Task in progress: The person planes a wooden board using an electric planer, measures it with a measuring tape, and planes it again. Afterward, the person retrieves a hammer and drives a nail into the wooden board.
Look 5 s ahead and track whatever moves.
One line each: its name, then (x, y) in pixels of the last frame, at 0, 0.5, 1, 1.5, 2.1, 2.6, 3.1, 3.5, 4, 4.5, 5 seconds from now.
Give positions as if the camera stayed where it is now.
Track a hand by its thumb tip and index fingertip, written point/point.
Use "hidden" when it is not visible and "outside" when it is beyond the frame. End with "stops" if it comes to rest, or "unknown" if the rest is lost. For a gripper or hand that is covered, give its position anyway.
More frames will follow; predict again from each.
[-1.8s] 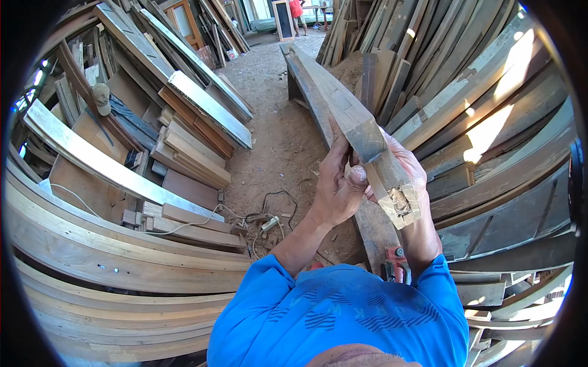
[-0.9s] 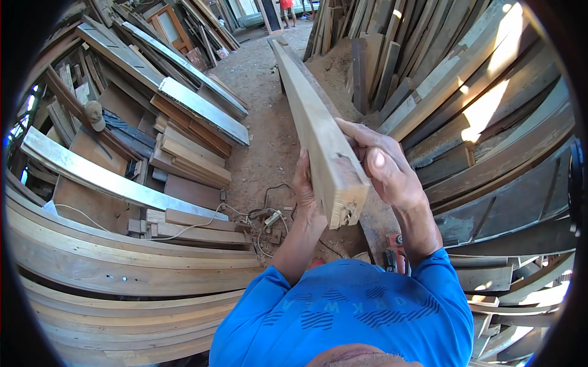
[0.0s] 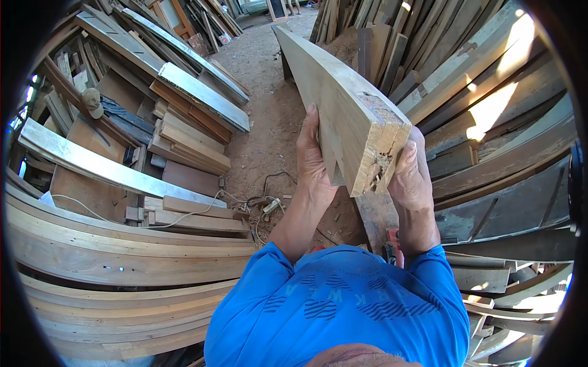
long pale wooden board: (335, 106) (327, 107) (311, 105) (328, 136) (346, 162) (337, 135) stops
red electric planer: (393, 246) (393, 246) (398, 251) (398, 251) (419, 269) (394, 176) (376, 171) (354, 131) (334, 86) (353, 153) (329, 95)
black power cord with yellow tape: (325, 236) (325, 236) (325, 236) (325, 236) (325, 236) (370, 245) (332, 216) (334, 204) (333, 160) (335, 224) (331, 188)
left hand: (307, 110)/(338, 98) (304, 112)/(325, 102) (297, 109)/(320, 96) (339, 144)/(356, 140) (373, 223)/(368, 225) (361, 265)/(359, 262) (295, 211)/(290, 210) (299, 212)/(296, 211) (311, 192)/(307, 193) (304, 223)/(299, 223) (307, 207)/(303, 209)
right hand: (410, 145)/(361, 95) (412, 161)/(362, 118) (403, 238)/(416, 234) (398, 259)/(401, 258) (422, 266)/(424, 264) (411, 175)/(405, 176) (379, 166)/(378, 175) (356, 127)/(358, 134) (332, 82)/(334, 90) (353, 146)/(354, 148) (329, 93)/(332, 101)

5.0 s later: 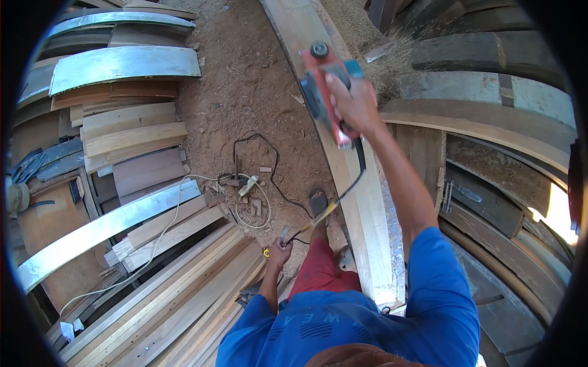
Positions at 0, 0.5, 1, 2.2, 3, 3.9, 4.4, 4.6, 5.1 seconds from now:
long pale wooden board: (340, 151) (340, 151) (340, 151) (353, 199) (333, 240) outside outside outside (375, 355)
red electric planer: (329, 90) (325, 60) (380, 182) (408, 326) (398, 324) (397, 317) (398, 321) (398, 319) (399, 327)
black power cord with yellow tape: (324, 214) (321, 191) (337, 258) (361, 327) stops
left hand: (291, 244)/(286, 244) (287, 235)/(283, 235) (293, 250)/(288, 247) (386, 284)/(387, 275) (349, 313)/(351, 300) unknown
right hand: (329, 78)/(335, 99) (324, 40)/(331, 61) (386, 204)/(385, 195) (409, 327)/(406, 324) (396, 326)/(399, 319) (397, 321)/(400, 313) (396, 326)/(400, 318) (396, 324)/(401, 315) (399, 322)/(399, 321)

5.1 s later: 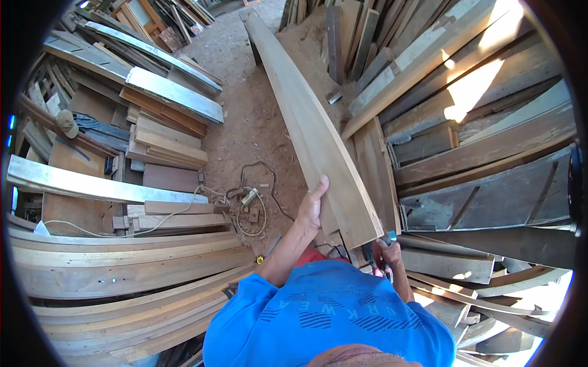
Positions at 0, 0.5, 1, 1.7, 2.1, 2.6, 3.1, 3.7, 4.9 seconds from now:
long pale wooden board: (311, 128) (311, 142) (306, 102) (306, 102) (306, 102) (306, 102) (306, 102) (306, 102) (307, 127)
red electric planer: (383, 252) (383, 231) (327, 175) (336, 179) (317, 140) (332, 145) (318, 119) (330, 176) (382, 224)
black power cord with yellow tape: (336, 250) (338, 252) (340, 255) (317, 254) (313, 230) (320, 236) (318, 206) (314, 256) (352, 254)
left hand: (326, 179)/(338, 176) (330, 212)/(328, 217) (334, 259)/(339, 256) (286, 249)/(283, 248) (286, 243)/(281, 243) (288, 244)/(282, 244) (290, 231)/(284, 233) (282, 253)/(278, 252) (322, 218)/(321, 218)
right hand: (378, 241)/(381, 248) (385, 227)/(387, 236) (341, 167)/(338, 172) (337, 181)/(339, 188) (317, 136)/(320, 147) (332, 147)/(334, 150) (316, 113)/(321, 124) (330, 183)/(335, 180) (381, 220)/(381, 233)

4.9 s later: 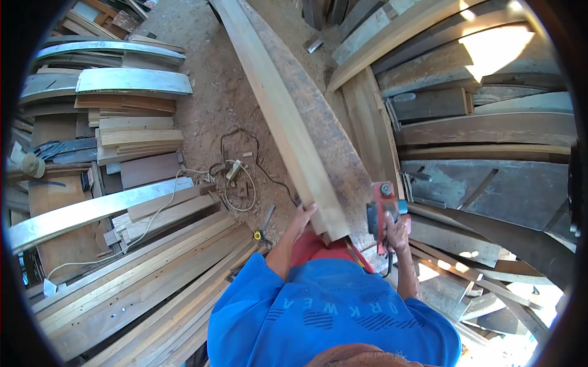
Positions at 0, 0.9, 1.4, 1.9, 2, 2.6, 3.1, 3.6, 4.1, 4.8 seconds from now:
long pale wooden board: (278, 110) (268, 136) (229, 49) (214, 41) (211, 38) (242, 98) (281, 123) (306, 134) stops
red electric planer: (387, 216) (383, 226) (378, 223) (378, 226) (378, 226) (378, 230) (385, 231) (352, 192) (334, 187) (303, 117)
black power cord with yellow tape: (354, 252) hidden hidden hidden hidden hidden hidden (350, 256) (313, 254) (311, 207)
left hand: (315, 204)/(315, 201) (296, 233)/(343, 220) (109, 264)/(198, 275) (78, 279)/(116, 298) (76, 278)/(123, 306) (204, 233)/(270, 196) (322, 207)/(319, 202) (337, 254)/(344, 244) (282, 252)/(279, 247) (282, 237)/(278, 238)
right hand: (386, 212)/(386, 225) (369, 221)/(377, 218) (372, 214)/(377, 222) (372, 220)/(379, 223) (372, 220)/(379, 223) (374, 222)/(379, 230) (392, 225)/(389, 237) (378, 192)/(361, 192) (336, 196)/(339, 200) (300, 107)/(308, 123)

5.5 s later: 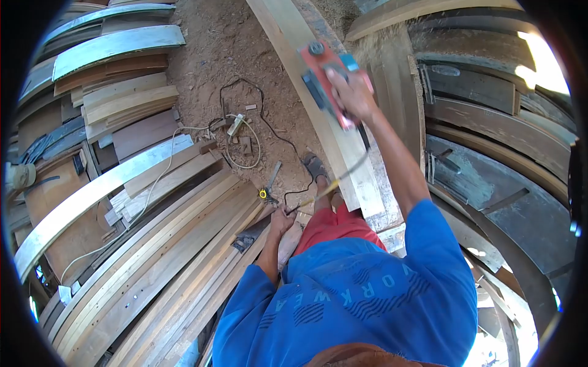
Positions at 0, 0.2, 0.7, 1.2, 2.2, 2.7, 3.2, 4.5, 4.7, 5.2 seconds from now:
red electric planer: (331, 81) (328, 68) (370, 164) (385, 230) (372, 190) (364, 168) (353, 145) (315, 64) (309, 55) (297, 35)
black power cord with yellow tape: (328, 188) (322, 184) (325, 221) (343, 255) (336, 239) (333, 231) (333, 220) (319, 176) (314, 171) (307, 154)
left hand: (295, 213)/(288, 213) (294, 214)/(288, 214) (285, 219)/(281, 216) (312, 243)/(307, 239) (301, 235)/(296, 232) (300, 234)/(293, 231) (297, 229)/(291, 227) (280, 197)/(276, 197) (276, 194)/(271, 193) (261, 184)/(256, 184)
right hand: (329, 73)/(332, 87) (325, 54)/(330, 74) (379, 164)/(376, 171) (386, 248)/(386, 238) (372, 206)/(373, 198) (364, 179)/(367, 174) (353, 147)/(357, 146) (314, 53)/(324, 72) (309, 44)/(319, 64) (295, 22)/(307, 41)

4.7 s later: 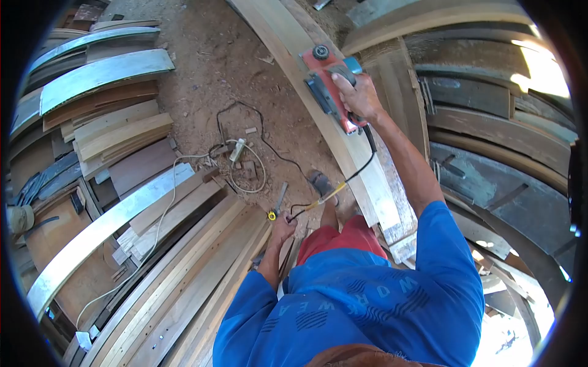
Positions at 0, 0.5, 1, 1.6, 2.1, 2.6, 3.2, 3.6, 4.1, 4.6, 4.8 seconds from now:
red electric planer: (332, 86) (317, 65) (303, 42) (283, 13) outside outside outside outside outside outside outside
black power cord with yellow tape: (331, 194) (322, 178) (318, 163) (295, 136) (253, 105) (260, 95) (245, 78) (238, 68) (232, 55) (227, 41) (223, 38)
left hand: (296, 220)/(291, 220) (280, 213)/(275, 213) (273, 200)/(269, 202) (238, 168)/(235, 169) (188, 127)/(184, 128) (195, 121)/(193, 123) (195, 100)/(194, 101) (191, 90)/(188, 93) (184, 82)/(182, 85) (181, 68)/(179, 71) (180, 62)/(178, 65)
right hand: (333, 75)/(341, 94) (317, 51)/(327, 70) (301, 29)/(313, 47) (279, 3)/(290, 17) outside/(278, 2) outside outside outside outside outside outside

